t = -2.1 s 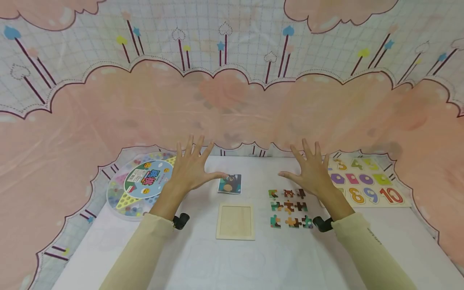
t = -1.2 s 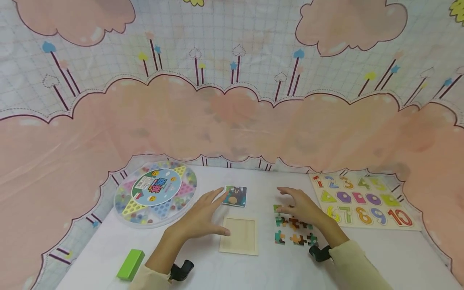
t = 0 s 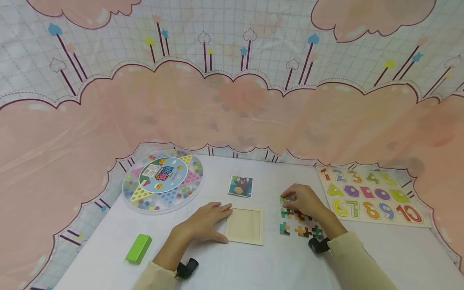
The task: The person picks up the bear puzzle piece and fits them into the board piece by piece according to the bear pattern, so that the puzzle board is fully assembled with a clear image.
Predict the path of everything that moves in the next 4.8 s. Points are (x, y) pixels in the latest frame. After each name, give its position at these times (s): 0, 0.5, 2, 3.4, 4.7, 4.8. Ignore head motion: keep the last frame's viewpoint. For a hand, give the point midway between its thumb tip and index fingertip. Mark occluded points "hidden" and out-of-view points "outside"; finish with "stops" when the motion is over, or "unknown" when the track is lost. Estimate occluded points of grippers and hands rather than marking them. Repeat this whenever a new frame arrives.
green corner puzzle piece: (284, 199) (276, 197) (235, 212) stops
right hand: (277, 201) (271, 199) (231, 214) (232, 213) (292, 191) (293, 193)

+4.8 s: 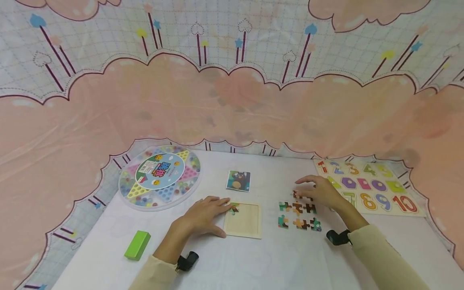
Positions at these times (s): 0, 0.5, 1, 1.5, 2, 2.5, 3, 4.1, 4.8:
bear face puzzle piece: (297, 195) (297, 195) (297, 193) (293, 184) (268, 196) (243, 207) stops
right hand: (290, 187) (291, 194) (291, 194) (286, 186) (262, 199) (239, 210) (237, 210) (239, 210) (246, 202)

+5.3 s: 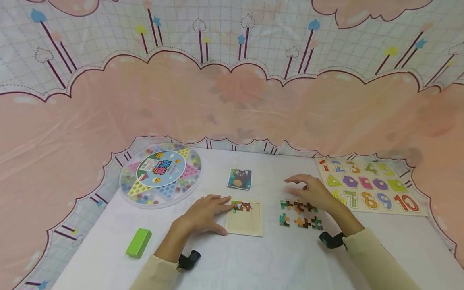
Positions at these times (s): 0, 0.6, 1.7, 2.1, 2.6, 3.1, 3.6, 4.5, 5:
dark purple corner puzzle piece: (312, 192) (312, 192) (312, 193) (313, 193) (304, 189) (280, 194) (260, 200) (256, 206) (255, 207)
right hand: (282, 186) (301, 191) (303, 195) (302, 196) (295, 191) (273, 196) (252, 202) (247, 209) (248, 210)

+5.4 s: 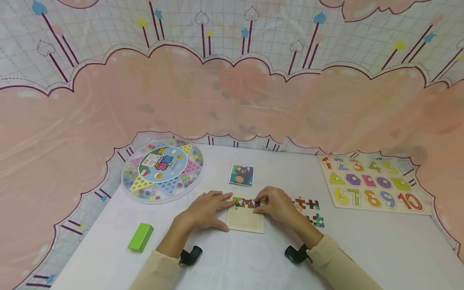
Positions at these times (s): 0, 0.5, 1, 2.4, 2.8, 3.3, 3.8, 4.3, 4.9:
teal and brown edge puzzle piece: (286, 202) (286, 202) (286, 202) (287, 202) (280, 195) (256, 209) (238, 211) stops
right hand: (249, 207) (252, 206) (276, 197) (281, 202) (275, 198) (253, 209) (235, 211) stops

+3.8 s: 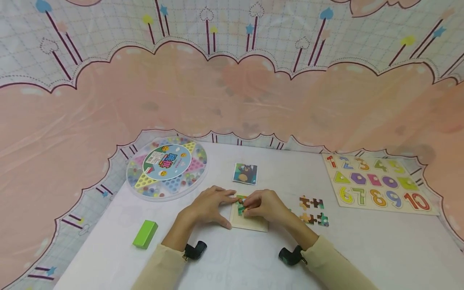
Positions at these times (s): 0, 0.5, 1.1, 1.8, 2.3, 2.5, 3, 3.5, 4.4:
right hand: (239, 210) (235, 210) (236, 211) (236, 210) (244, 200) (260, 191) (298, 194) (297, 202) (295, 203)

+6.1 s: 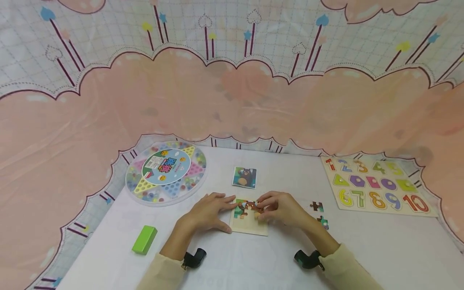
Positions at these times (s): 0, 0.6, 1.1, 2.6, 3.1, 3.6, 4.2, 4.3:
brown bear body puzzle piece: (257, 211) (247, 213) stops
right hand: (252, 212) (242, 214) (241, 215) (245, 214) (246, 213) (290, 199) (312, 207) (312, 207)

